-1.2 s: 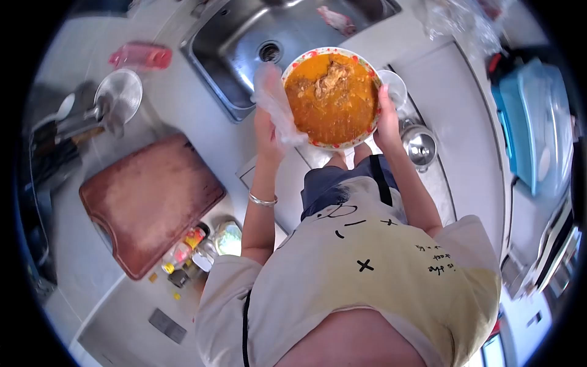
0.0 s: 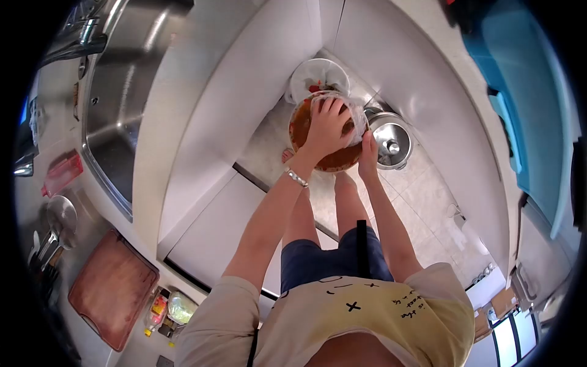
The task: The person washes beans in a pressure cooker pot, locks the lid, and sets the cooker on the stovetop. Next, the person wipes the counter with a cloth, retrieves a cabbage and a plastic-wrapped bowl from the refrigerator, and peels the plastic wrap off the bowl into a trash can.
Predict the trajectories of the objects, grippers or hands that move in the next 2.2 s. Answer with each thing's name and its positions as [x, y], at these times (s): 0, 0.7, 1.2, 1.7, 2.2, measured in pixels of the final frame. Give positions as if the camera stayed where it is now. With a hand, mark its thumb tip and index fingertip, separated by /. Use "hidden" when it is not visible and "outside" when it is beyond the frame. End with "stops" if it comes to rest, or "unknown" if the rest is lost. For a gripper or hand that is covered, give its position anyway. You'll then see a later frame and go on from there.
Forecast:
floral-rimmed bowl of orange stew: [328, 131] [328, 89] stops
clear plastic wrap: [347, 117] [339, 81] [335, 82] [329, 86] [331, 87]
left hand: [351, 127]/[351, 114] [340, 86]/[340, 77] [339, 84]/[336, 76] [333, 86]/[332, 80] [336, 92]/[335, 88]
right hand: [369, 132]/[357, 125] [349, 89]/[350, 83] [341, 84]/[345, 75] [337, 89]/[339, 79] [338, 87]/[340, 78]

